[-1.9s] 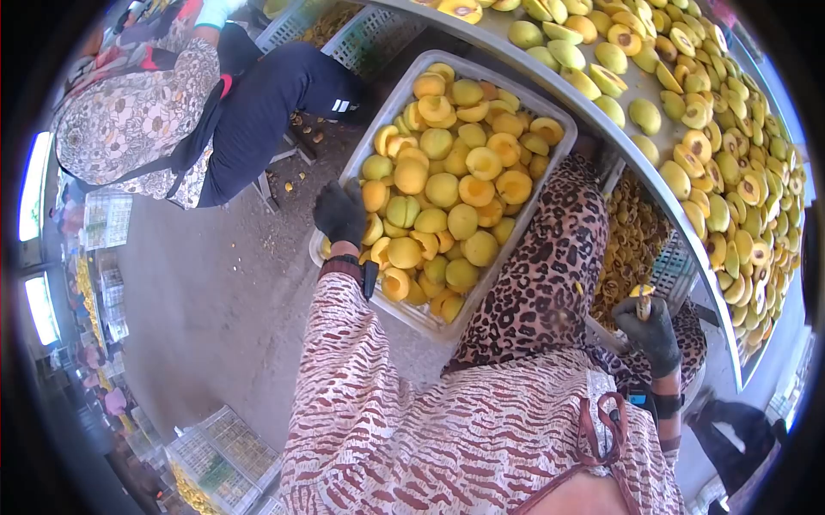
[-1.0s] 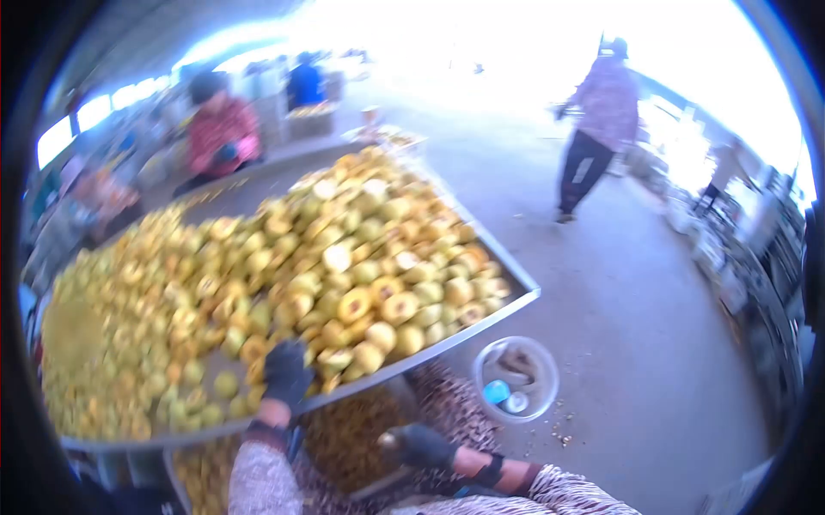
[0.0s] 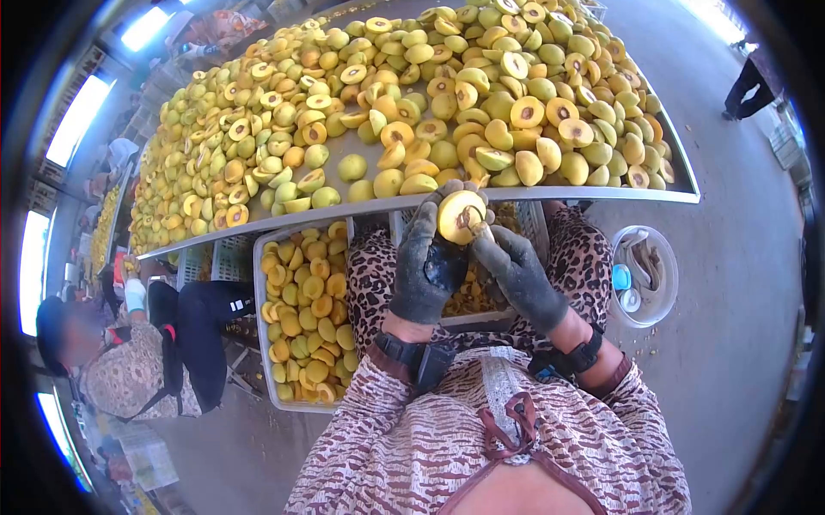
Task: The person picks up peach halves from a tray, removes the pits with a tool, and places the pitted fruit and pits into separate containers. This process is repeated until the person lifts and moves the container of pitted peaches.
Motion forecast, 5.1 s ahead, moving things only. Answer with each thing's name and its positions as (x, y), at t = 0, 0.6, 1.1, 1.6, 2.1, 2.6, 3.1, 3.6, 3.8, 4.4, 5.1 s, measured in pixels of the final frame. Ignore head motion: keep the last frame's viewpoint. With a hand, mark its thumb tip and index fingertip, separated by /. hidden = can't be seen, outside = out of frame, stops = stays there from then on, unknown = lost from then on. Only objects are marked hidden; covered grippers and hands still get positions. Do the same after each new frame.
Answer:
pitting tool: (478, 228) (472, 253) (469, 266) (467, 279) (460, 278) (467, 229) (528, 270) (495, 252) (456, 246) (467, 247) (454, 257)
pale yellow peach half: (460, 216) (463, 235) (453, 275) (275, 345) hidden hidden hidden hidden hidden hidden hidden
orange peach half: hidden hidden hidden hidden hidden hidden (374, 117) (359, 159) (412, 205) (450, 234) (437, 244)
peach pit with flesh: hidden hidden hidden (470, 274) (464, 275) (474, 235) hidden hidden hidden hidden hidden
left hand: (429, 209)/(460, 188) (442, 218)/(469, 219) (439, 236)/(454, 244) (255, 341)/(271, 326) (333, 339)/(314, 331) (324, 327)/(310, 318) (408, 139)/(404, 121) (348, 154)/(357, 138) (376, 199)/(399, 177) (413, 228)/(437, 200) (412, 214)/(437, 222)
right hand: (478, 248)/(474, 261) (467, 268)/(461, 257) (457, 293)/(454, 296) (474, 294)/(476, 295) (466, 292)/(464, 291) (466, 262)/(469, 259) (520, 277)/(529, 278) (493, 268)/(499, 269) (453, 264)/(452, 262) (458, 266)/(459, 263) (450, 270)/(447, 280)

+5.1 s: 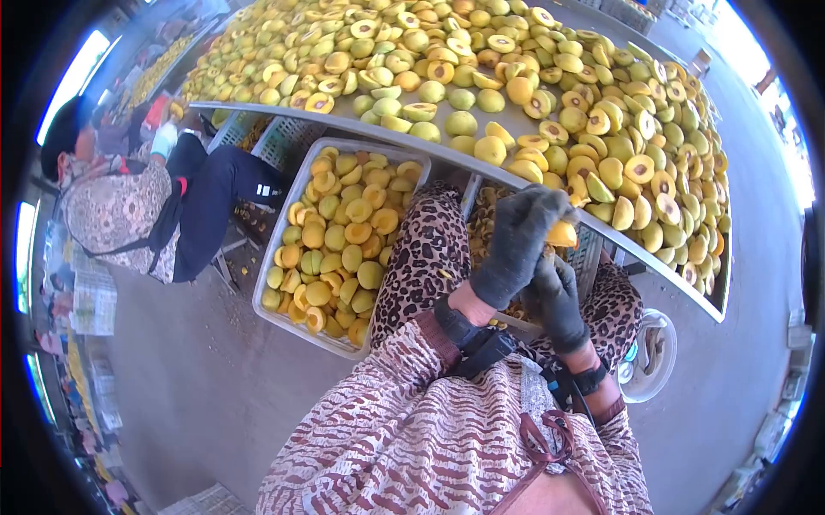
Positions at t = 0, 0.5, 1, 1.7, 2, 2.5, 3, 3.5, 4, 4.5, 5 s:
pitting tool: (548, 252) (551, 254) (554, 255) (572, 250) (570, 287) (595, 284) (587, 238) (590, 227) (571, 242) (543, 269) (554, 258)
orange peach half: (561, 233) (503, 263) (297, 266) hidden hidden hidden hidden hidden hidden hidden hidden
yellow-green peach half: hidden hidden hidden hidden hidden (537, 107) (587, 171) (593, 207) (587, 221) (550, 256) (486, 257)
left hand: (558, 195)/(567, 214) (508, 210)/(511, 228) (281, 260)/(295, 253) (330, 240)/(325, 247) (508, 109)/(505, 86) (540, 112)/(534, 99) (565, 150)/(579, 145) (575, 178)/(594, 181) (572, 180)/(591, 203) (558, 198)/(563, 235) (485, 198)/(501, 206)
right hand: (540, 261)/(528, 270) (503, 282)/(493, 287) (558, 266)/(549, 282) (566, 264)/(558, 280) (561, 295)/(568, 300) (597, 290)/(592, 293) (578, 249)/(576, 254) (579, 240)/(571, 241) (560, 257)/(551, 249) (549, 279)/(533, 283) (506, 281)/(491, 277)

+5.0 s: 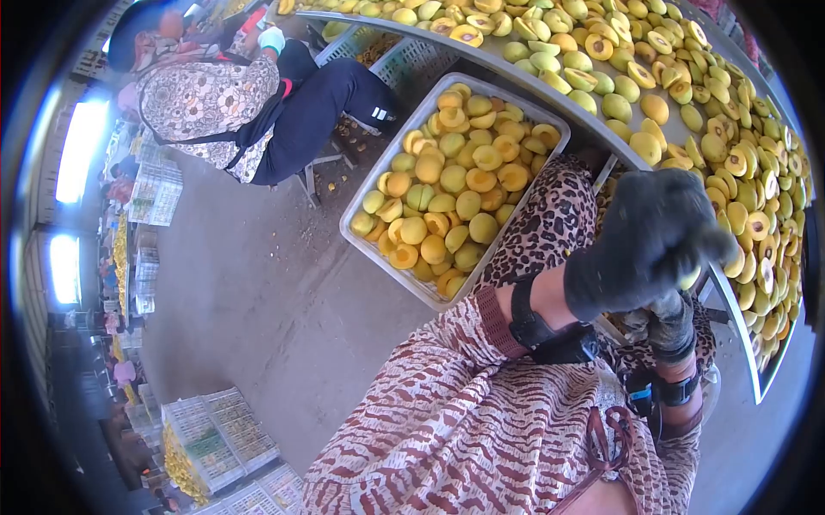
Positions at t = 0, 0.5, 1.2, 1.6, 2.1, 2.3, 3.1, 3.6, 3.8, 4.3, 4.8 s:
pitting tool: (690, 286) (703, 280) (637, 296) (653, 302) (686, 336) (702, 332) (715, 292) (720, 300) (719, 299) (687, 284) (674, 284)
yellow-green peach half: (690, 276) (441, 172) hidden hidden hidden hidden hidden hidden hidden hidden hidden
yellow peach half: hidden hidden hidden hidden (712, 143) (726, 141) (716, 269) (710, 270) (710, 269) (696, 267) (697, 272)
left hand: (722, 225)/(708, 230) (413, 135)/(454, 151) (454, 292)/(451, 269) (562, 170)/(552, 163) (704, 162)/(713, 140) (725, 158)/(725, 140) (712, 232)/(725, 243) (704, 237)/(719, 244) (705, 237)/(720, 244) (688, 232)/(703, 242) (700, 234)/(704, 258)
right hand: (654, 293)/(631, 280) (702, 299)/(678, 294) (643, 308)/(643, 288) (651, 301)/(649, 307) (685, 338)/(676, 333) (699, 336)/(688, 331) (704, 299)/(691, 302) (715, 307)/(697, 319) (716, 304)/(697, 316) (676, 289)/(675, 280) (667, 286)/(653, 295)

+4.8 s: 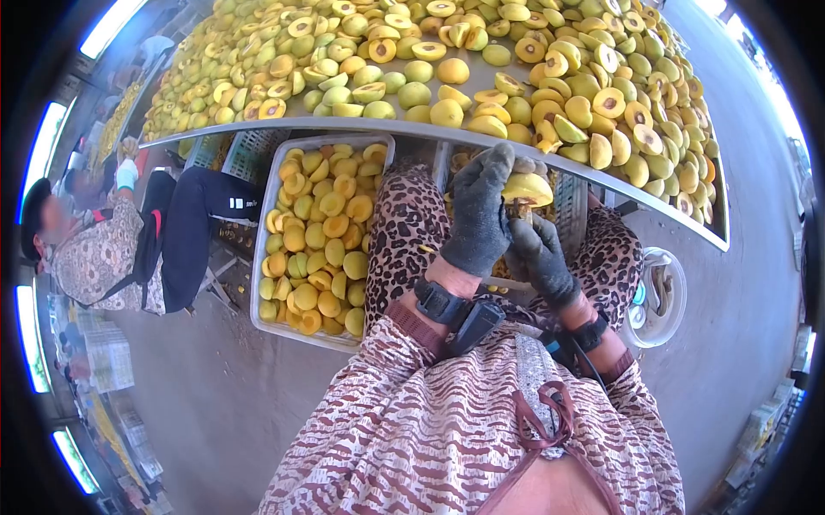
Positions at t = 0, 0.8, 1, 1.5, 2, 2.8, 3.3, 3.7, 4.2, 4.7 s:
pitting tool: (523, 215) (510, 225) (506, 228) (496, 236) (499, 255) (581, 180) (604, 260) (667, 247) (640, 212) (604, 233)
yellow peach half: (526, 191) (528, 263) (453, 239) (304, 322) hidden hidden hidden hidden hidden hidden
orange-yellow peach half: (608, 103) (608, 103) (608, 103) (608, 103) (608, 103) (608, 103) (608, 103) (626, 125) (589, 210) (598, 207)
peach pit with flesh: hidden hidden (486, 244) (506, 230) (511, 255) (588, 192) hidden hidden hidden hidden
left hand: (502, 155)/(528, 172) (541, 211)/(535, 204) (415, 162)/(450, 183) (314, 324)/(308, 314) (348, 341)/(337, 333) (350, 300)/(333, 298) (608, 98)/(593, 73) (626, 133)/(634, 114) (589, 215)/(598, 192) (595, 209)/(603, 185)
right hand: (515, 222)/(508, 238) (513, 275)/(493, 279) (482, 285)/(477, 269) (500, 256)/(505, 256) (503, 277)/(511, 276) (573, 212)/(568, 204) (600, 267)/(601, 271) (653, 253)/(649, 245) (625, 223)/(630, 212) (581, 249)/(578, 239)

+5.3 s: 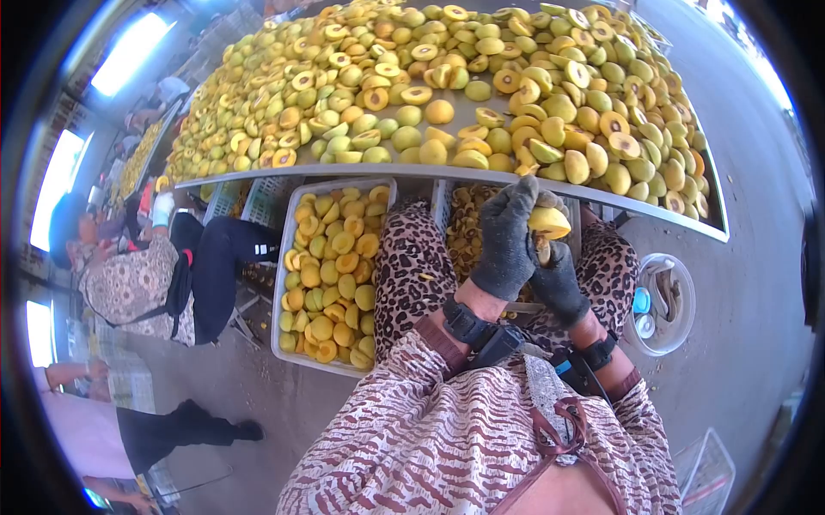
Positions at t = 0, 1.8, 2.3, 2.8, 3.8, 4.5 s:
pitting tool: (543, 250) (501, 263) (534, 261) (604, 254) (522, 240) (464, 285)
yellow peach half: hidden hidden hidden (542, 115) (513, 207) (378, 254)
left hand: (536, 199)/(550, 198) (335, 320)/(316, 310) (385, 195)/(381, 192) (545, 103)/(552, 110) (512, 195)/(507, 175) (354, 235)/(384, 236)
right hand: (518, 257)/(516, 251) (493, 269)/(501, 269) (534, 268)/(540, 271) (588, 262)/(592, 264) (498, 252)/(497, 246) (466, 299)/(452, 284)

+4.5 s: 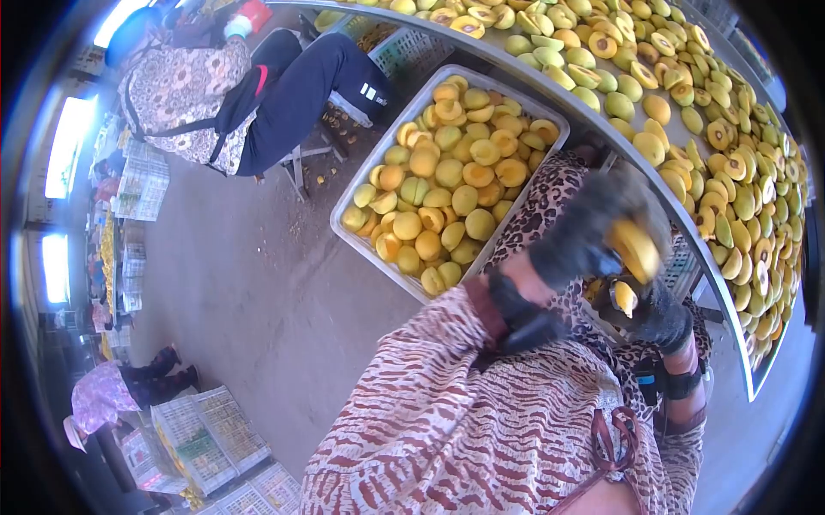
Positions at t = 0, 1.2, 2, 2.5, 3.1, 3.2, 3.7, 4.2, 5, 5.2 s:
pitting tool: (621, 301) (670, 274) (703, 328) (693, 269) (699, 277) (706, 273) (674, 258) (657, 259) (658, 247) (653, 240)
yellow peach half: hidden hidden (683, 117) (720, 249) (719, 244) (714, 240) (668, 226) (649, 227) (659, 224) (659, 220)
left hand: (636, 212)/(640, 227) (465, 234)/(454, 205) (685, 127)/(687, 114) (722, 238)/(723, 224) (709, 262)/(720, 226) (706, 244)/(716, 218) (652, 206)/(664, 197) (636, 195)/(654, 199) (643, 199)/(659, 200) (641, 187)/(660, 198)
right hand: (613, 314)/(612, 292) (652, 274)/(655, 272) (694, 326)/(695, 331) (681, 278)/(677, 272) (676, 276)/(671, 278) (684, 278)/(678, 277) (663, 270)/(659, 273) (648, 271)/(650, 279) (647, 256)/(640, 249) (645, 252)/(636, 246)

